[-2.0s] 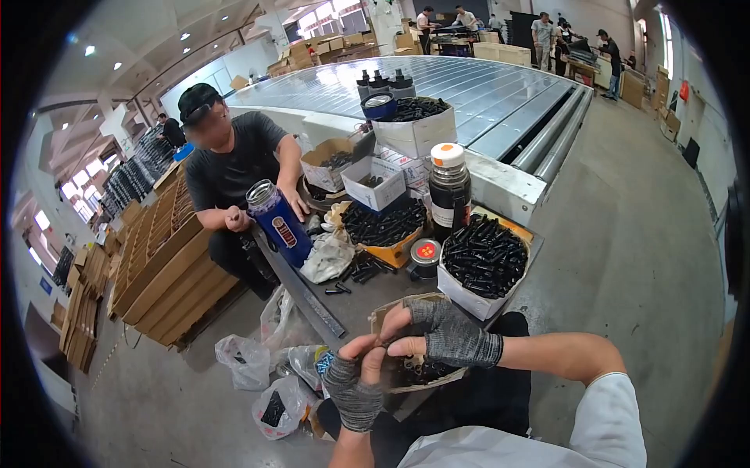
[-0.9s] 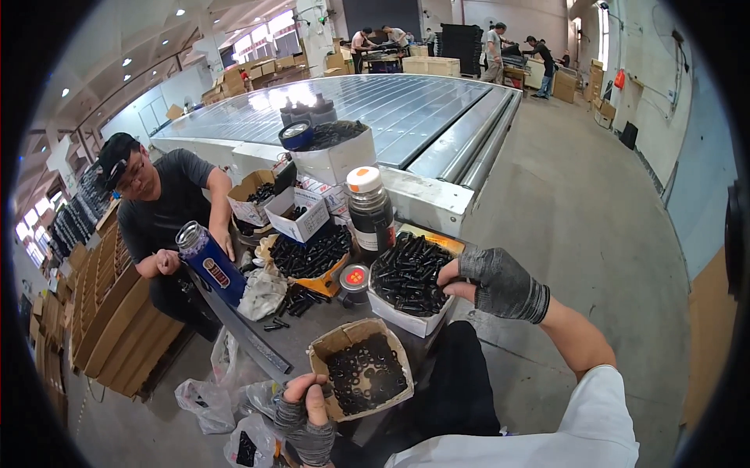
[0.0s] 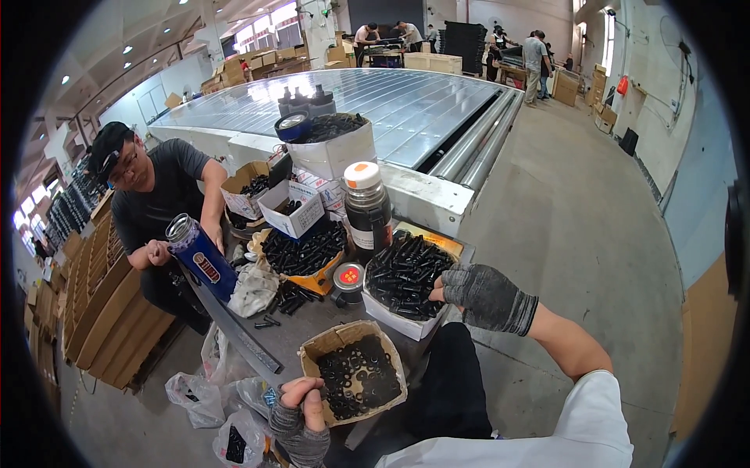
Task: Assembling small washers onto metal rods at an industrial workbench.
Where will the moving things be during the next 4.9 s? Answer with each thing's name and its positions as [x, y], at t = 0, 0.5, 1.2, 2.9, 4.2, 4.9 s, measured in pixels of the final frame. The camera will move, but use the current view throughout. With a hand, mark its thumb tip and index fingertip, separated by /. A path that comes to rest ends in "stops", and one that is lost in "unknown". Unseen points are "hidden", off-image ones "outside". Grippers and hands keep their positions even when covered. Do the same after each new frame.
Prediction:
cardboard box of black washers: [353, 373] [353, 372] [358, 369] [391, 351] [380, 344] [357, 367]
empty small cardboard box: hidden hidden hidden [260, 448] [252, 447] [264, 398]
left hand: [312, 391]/[312, 379] [260, 342]/[251, 328] [253, 412]/[246, 406] outside outside [218, 413]/[219, 407]
right hand: [459, 305]/[434, 295] [430, 389]/[413, 381] [424, 332]/[461, 285] [416, 400]/[441, 335] [400, 399]/[428, 332] [402, 398]/[408, 372]

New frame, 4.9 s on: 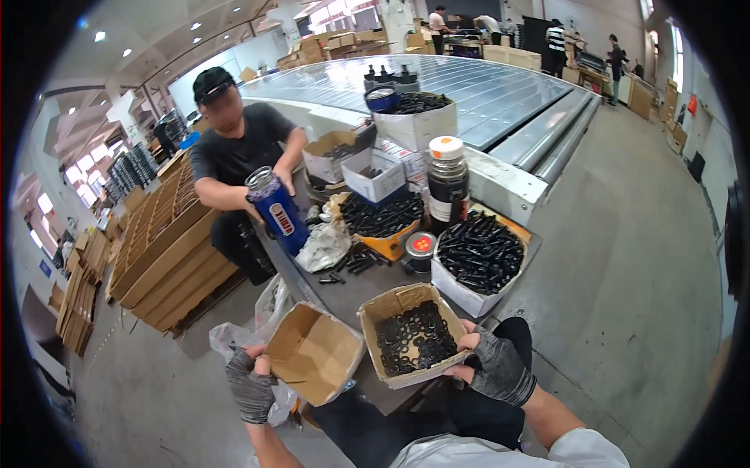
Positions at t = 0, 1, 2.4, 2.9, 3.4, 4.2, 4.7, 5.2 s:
cardboard box of black washers: [414, 336] [438, 426] [461, 313] [449, 297] [433, 312] [441, 305] [426, 319] [443, 335]
empty small cardboard box: [314, 352] [402, 319] [270, 408] [325, 460] [317, 446] [330, 443] [278, 412] [318, 353]
left hand: [264, 358]/[267, 352] [342, 311]/[345, 304] [244, 432]/[246, 431] outside [336, 432]/[339, 436] [335, 453]/[341, 452] [267, 427]/[270, 424] [278, 349]/[269, 335]
right hand: [451, 373]/[463, 346] [491, 436]/[477, 409] [506, 344]/[515, 319] [482, 324]/[485, 289] [454, 344]/[482, 294] [468, 342]/[497, 297] [449, 360]/[457, 325] [479, 374]/[497, 350]

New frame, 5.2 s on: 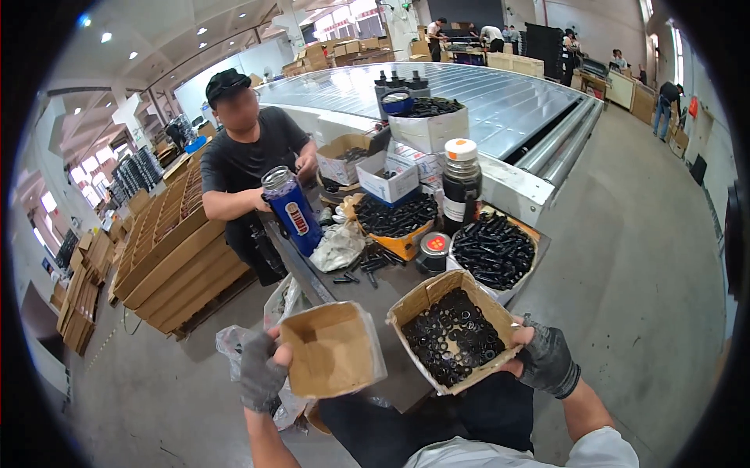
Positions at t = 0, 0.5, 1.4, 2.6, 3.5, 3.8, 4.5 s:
cardboard box of black washers: [455, 332] [487, 357] [288, 351] [327, 244] [326, 238] [337, 240] [332, 244]
empty small cardboard box: [332, 350] [398, 318] [366, 328] stops
left hand: [291, 347]/[280, 334] [373, 290]/[362, 281] [258, 372]/[257, 346] [313, 259]/[283, 241] [318, 251]/[290, 239] [324, 253]/[298, 239] [314, 267]/[301, 262]
right hand: [493, 368]/[510, 343] [536, 388]/[552, 365] [367, 381]/[358, 345] [402, 279]/[382, 272] [370, 299]/[351, 278] [373, 299]/[361, 278] [353, 254]/[345, 247]

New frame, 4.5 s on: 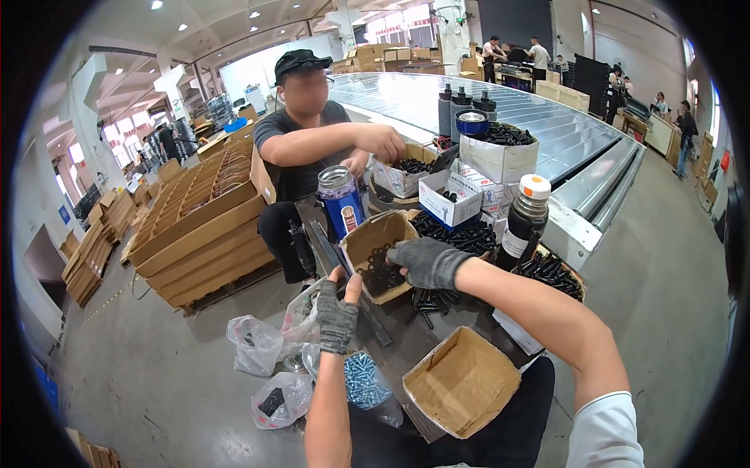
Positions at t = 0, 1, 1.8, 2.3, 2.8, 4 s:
empty small cardboard box: [462, 383] [462, 383] [491, 393] [382, 411] [356, 398] [348, 382]
left hand: [357, 277]/[342, 268] [409, 316]/[409, 303] [407, 353]/[398, 343] [303, 371]/[298, 368] [332, 388]/[328, 386] [345, 378]/[336, 370]
right hand: [402, 271]/[393, 262] [388, 264]/[383, 262] [377, 257]/[375, 256] [381, 258]/[376, 259] [393, 265]/[386, 265] [389, 307]/[385, 298]

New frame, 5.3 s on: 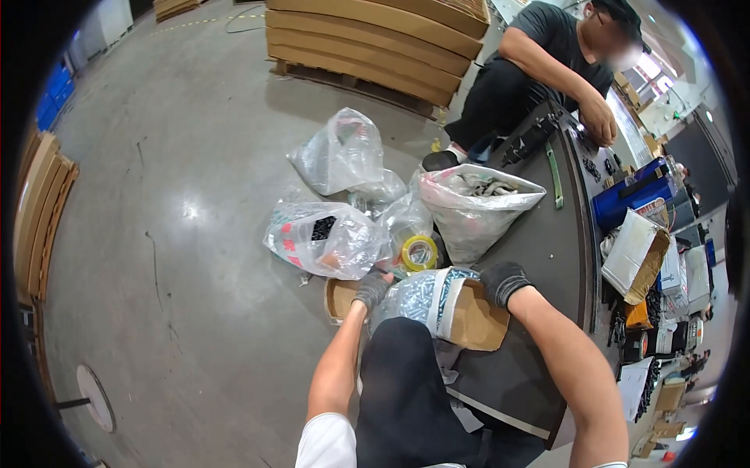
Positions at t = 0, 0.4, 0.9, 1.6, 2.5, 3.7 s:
empty small cardboard box: [475, 312] [473, 329] [473, 327] [476, 317] [467, 330] [473, 320]
yellow tape roll: [418, 253] [418, 253] [419, 243] [473, 272] stops
left hand: [387, 275]/[383, 278] [407, 263]/[397, 266] [407, 248]/[393, 250] [473, 262]/[459, 254] [457, 326]/[445, 291] [539, 393]/[548, 382]
right hand: [486, 287]/[486, 281] [491, 304]/[492, 305] [489, 307]/[491, 311] [492, 291]/[492, 291] [477, 297]/[476, 291] [603, 335]/[602, 335]

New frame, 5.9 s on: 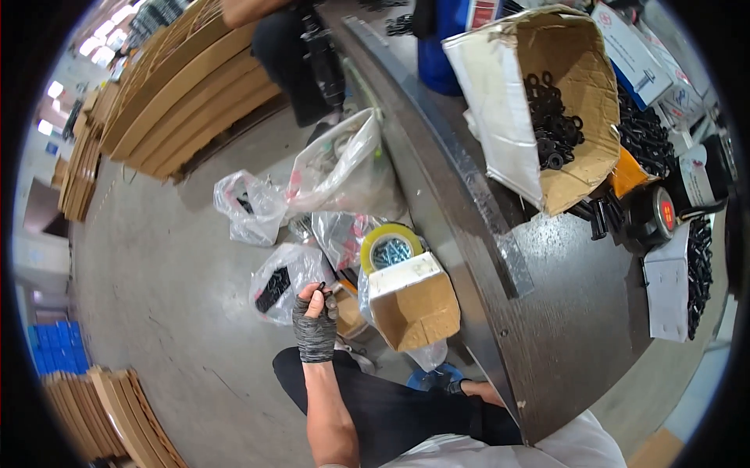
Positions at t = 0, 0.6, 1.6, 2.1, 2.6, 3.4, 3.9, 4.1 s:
cardboard box of black washers: [539, 108] [539, 108] [539, 108] [550, 101] [522, 87] [557, 100] stops
handful of black washers: hidden hidden hidden hidden hidden [590, 310] [574, 342] [574, 342]
small bunch of black metal rods: [325, 291] [275, 266] [308, 288] [329, 301] [334, 287] [348, 309] [377, 330] [417, 338]
left hand: [318, 295]/[317, 285] [269, 263]/[272, 254] [271, 299]/[269, 289] [321, 299]/[327, 286] [323, 285]/[331, 275] [338, 304]/[346, 292] [368, 328]/[378, 314] [408, 344]/[416, 326]
right hand: [452, 325]/[444, 329] [356, 380]/[358, 376] [327, 450]/[328, 440] [606, 270]/[615, 249] [515, 140]/[501, 112] [579, 306]/[571, 282] [586, 323]/[578, 303] [615, 342]/[621, 325]

